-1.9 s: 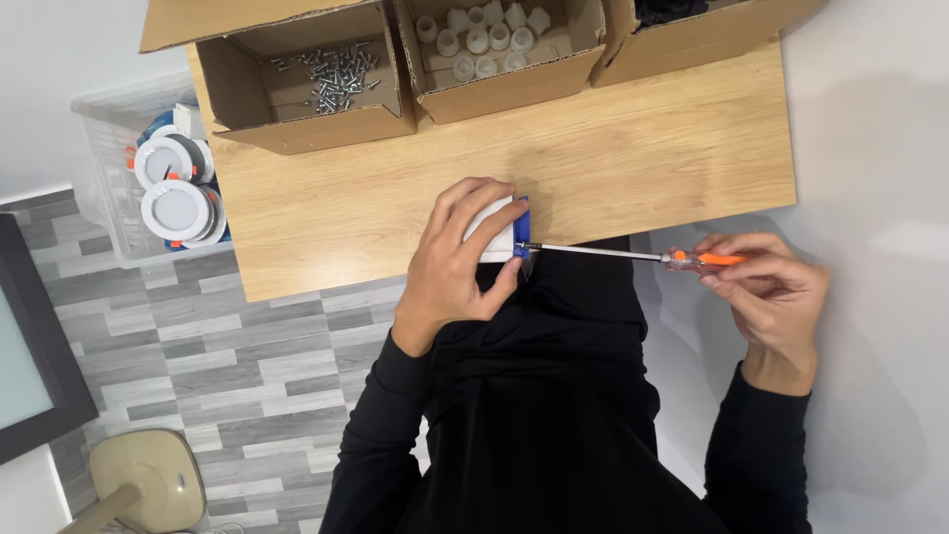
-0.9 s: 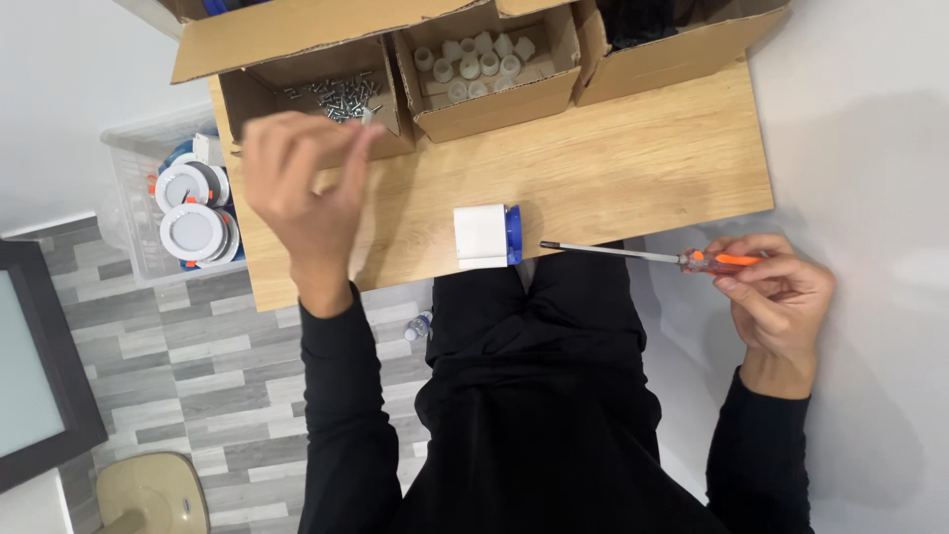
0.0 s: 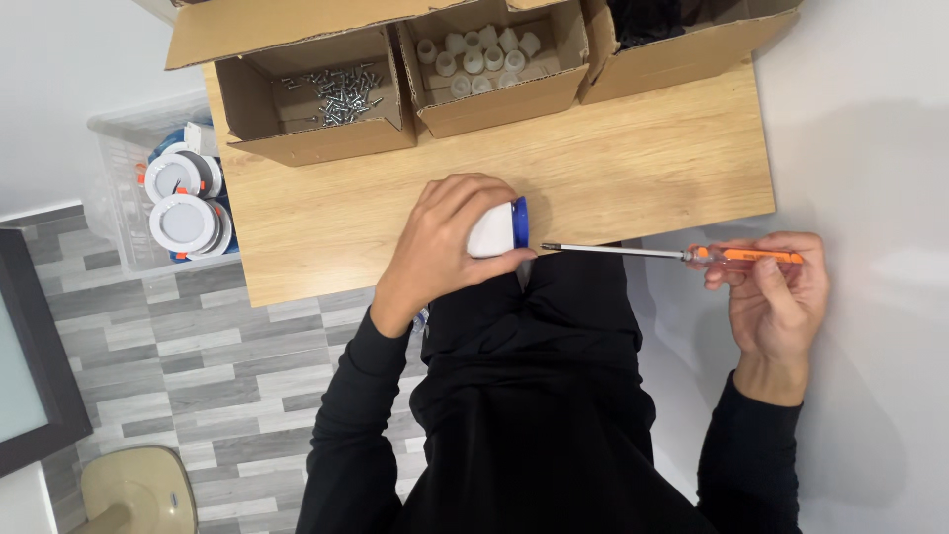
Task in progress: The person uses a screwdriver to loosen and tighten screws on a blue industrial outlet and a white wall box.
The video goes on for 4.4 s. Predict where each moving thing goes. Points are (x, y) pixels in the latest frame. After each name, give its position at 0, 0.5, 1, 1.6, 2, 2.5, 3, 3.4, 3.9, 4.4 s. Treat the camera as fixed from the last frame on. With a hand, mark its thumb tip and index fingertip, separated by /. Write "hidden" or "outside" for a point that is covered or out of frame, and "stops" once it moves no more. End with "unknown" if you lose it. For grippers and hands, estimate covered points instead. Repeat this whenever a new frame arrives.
orange-handled screwdriver: (682, 255) (677, 257) (673, 258) (665, 260) stops
left hand: (535, 257)/(514, 200) (542, 250)/(525, 225) (536, 247)/(529, 227) (535, 247)/(540, 226) stops
right hand: (764, 257)/(767, 249) (763, 260)/(763, 254) (754, 265)/(757, 259) (730, 261)/(731, 253) (712, 284)/(725, 262) (718, 274)/(729, 259) (722, 259)/(719, 249) (733, 232)/(708, 245) (729, 266)/(721, 240) (707, 276)/(723, 257)

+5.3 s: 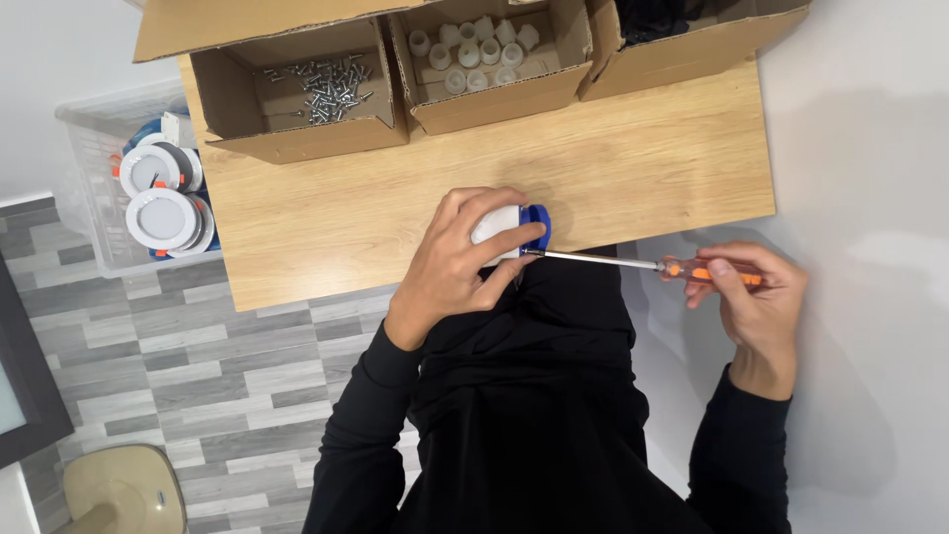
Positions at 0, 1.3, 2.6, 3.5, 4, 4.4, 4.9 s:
orange-handled screwdriver: (657, 266) (657, 265) (670, 273) (694, 256) (714, 254) (690, 265) (674, 269)
white wall box: (495, 231) (499, 230) (508, 232) (505, 239) (502, 244) (499, 246) (496, 251)
blue industrial outlet: (535, 228) (538, 228) (539, 229) (545, 240) (541, 243) (534, 245) (530, 249)
small metal screw: (528, 252) (525, 253) (553, 259) hidden hidden hidden hidden
left hand: (534, 251)/(540, 230) (534, 248)/(543, 230) (543, 252)/(549, 254) (440, 190)/(427, 180) (545, 262)/(528, 208) (540, 270)/(528, 238) (533, 272)/(529, 253)
right hand: (712, 261)/(703, 255) (710, 280)/(725, 262) (714, 300)/(734, 298) (779, 277)/(773, 264) (795, 276)/(806, 269) (787, 277)/(786, 267) (768, 277)/(767, 272)

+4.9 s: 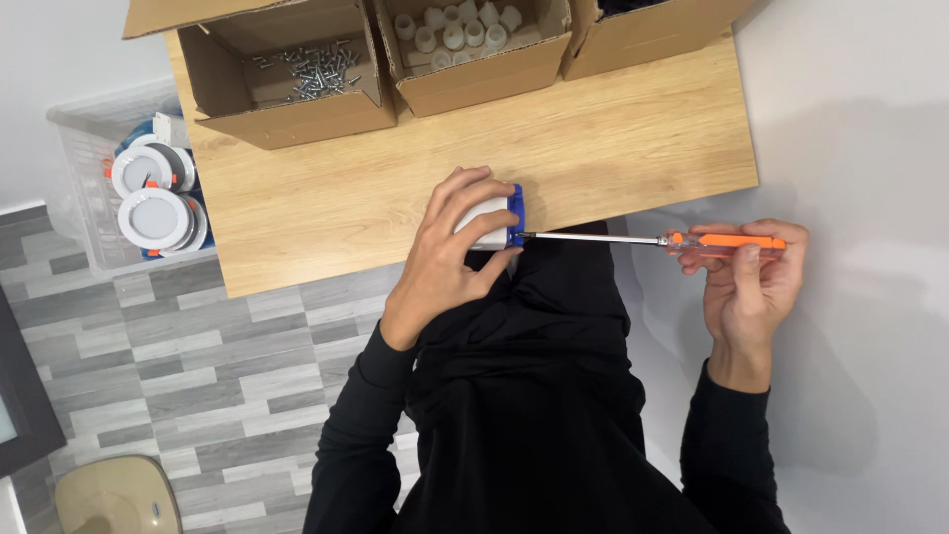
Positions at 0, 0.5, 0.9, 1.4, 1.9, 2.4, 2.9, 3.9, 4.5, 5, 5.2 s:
orange-handled screwdriver: (660, 240) (655, 246) (647, 250) (641, 256) (645, 250) (650, 248) stops
right hand: (751, 241)/(750, 237) (740, 244)/(741, 238) (712, 248)/(715, 244) (706, 237)/(689, 257) (705, 257)/(691, 233) (686, 271)/(702, 254) (691, 269)/(695, 250) (704, 244)/(689, 248) (712, 241)/(692, 241) (698, 268)/(710, 238) (704, 249)/(696, 242)

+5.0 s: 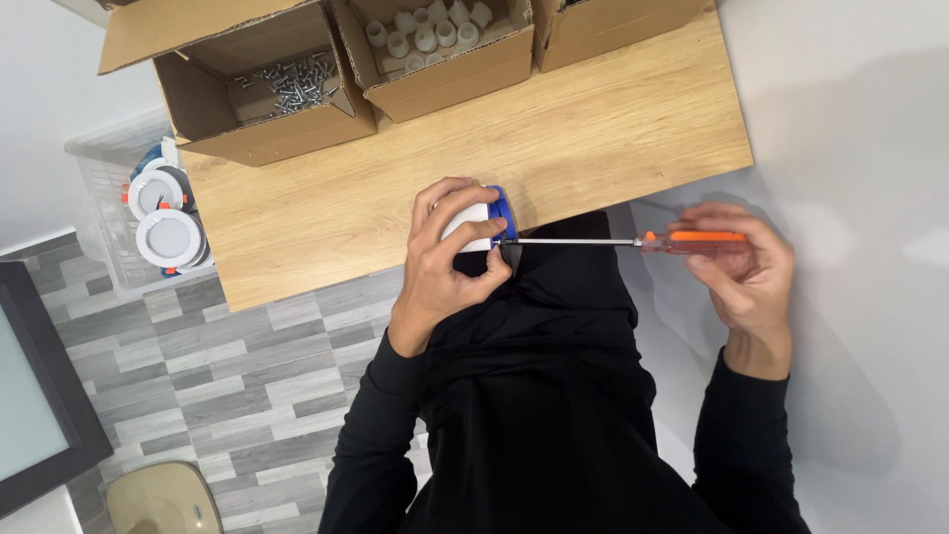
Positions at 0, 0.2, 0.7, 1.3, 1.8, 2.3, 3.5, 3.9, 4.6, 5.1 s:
orange-handled screwdriver: (635, 242) (634, 248) (645, 247) (660, 238) (649, 185) (586, 143) (584, 138) (584, 138) (584, 138) (522, 130)
white wall box: (467, 225) (467, 225) (466, 227) (466, 218) (456, 225) (479, 220) (461, 212) (476, 199) stops
blue industrial outlet: (501, 215) (502, 215) (500, 217) (498, 214) (493, 221) (501, 219) (505, 241) (501, 221) outside outside
left hand: (494, 241)/(502, 229) (495, 241)/(501, 229) (504, 240)/(499, 233) (504, 228)/(500, 229) (274, 57)/(216, 46) (506, 253)/(508, 186) (525, 296)/(522, 227) (528, 266)/(517, 192) (137, 462)/outside outside
right hand: (689, 258)/(700, 226) (695, 237)/(687, 230) (700, 264)/(707, 260) (716, 257)/(732, 262) (703, 210)/(715, 215) (635, 156)/(648, 135) (531, 207)/(520, 197) (558, 170)/(554, 169) outside (517, 133)/(523, 122)

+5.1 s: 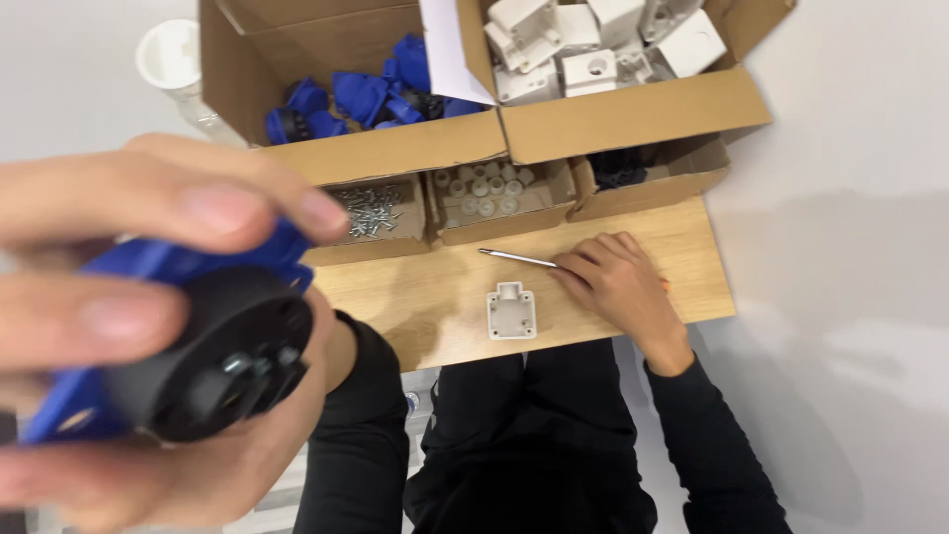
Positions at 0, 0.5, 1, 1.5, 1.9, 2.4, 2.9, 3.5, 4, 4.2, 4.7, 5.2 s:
orange-handled screwdriver: (555, 266) (643, 197) (603, 122) (617, 107) (533, 115) (568, 70) (563, 129) (515, 154) (589, 119) (584, 129) (567, 127) (572, 109)
blue industrial outlet: (185, 334) (291, 173) (350, 84) (377, 84) (354, 81) (344, 51) (361, 96) (349, 90) (344, 67) (356, 78) (380, 68) (376, 48)
left hand: (116, 304)/(64, 196) (206, 148)/(335, 115) (268, 16)/(398, 43) outside/(423, 47) outside/(400, 44) outside/(368, 11) (231, 26)/(392, 45) (247, 9)/(391, 55) outside/(368, 28) outside/(380, 37) outside/(397, 24) outside/(388, 2)
right hand: (551, 268)/(556, 261) (654, 197)/(648, 188) (635, 85)/(584, 114) (601, 86)/(561, 110) (560, 116)/(524, 92) (594, 47)/(567, 44) (584, 93)/(525, 113) (552, 143)/(490, 131) (595, 87)/(527, 112) (590, 91)/(512, 125) (566, 103)/(498, 121) (566, 86)/(506, 89)

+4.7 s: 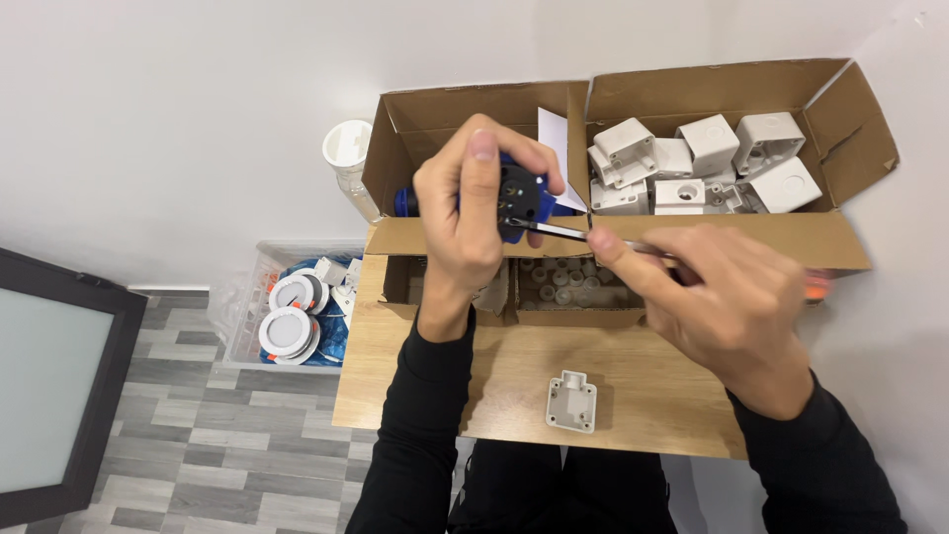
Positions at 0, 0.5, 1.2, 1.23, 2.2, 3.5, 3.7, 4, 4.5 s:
orange-handled screwdriver: (652, 251) (659, 236) (739, 199) (742, 200) (725, 276) (821, 256) (832, 223) (829, 212) (790, 316)
blue industrial outlet: (519, 200) (517, 185) (553, 183) (556, 185) (625, 211) (613, 229) (612, 235) (607, 233) (614, 226)
left hand: (486, 137)/(534, 171) (492, 133)/(530, 154) (585, 237)/(529, 125) (594, 239)/(534, 130) (638, 256)/(669, 151) (596, 167)/(680, 177) (598, 165)/(685, 156) (600, 162)/(680, 143) (607, 167)/(674, 136)
right hand: (654, 231)/(594, 238) (655, 216)/(604, 215) (740, 192)/(738, 170) (740, 193)/(739, 170) (664, 264)/(702, 192) (746, 223)/(680, 219) (767, 199)/(678, 209) (759, 192)/(673, 209) (738, 248)/(696, 221)

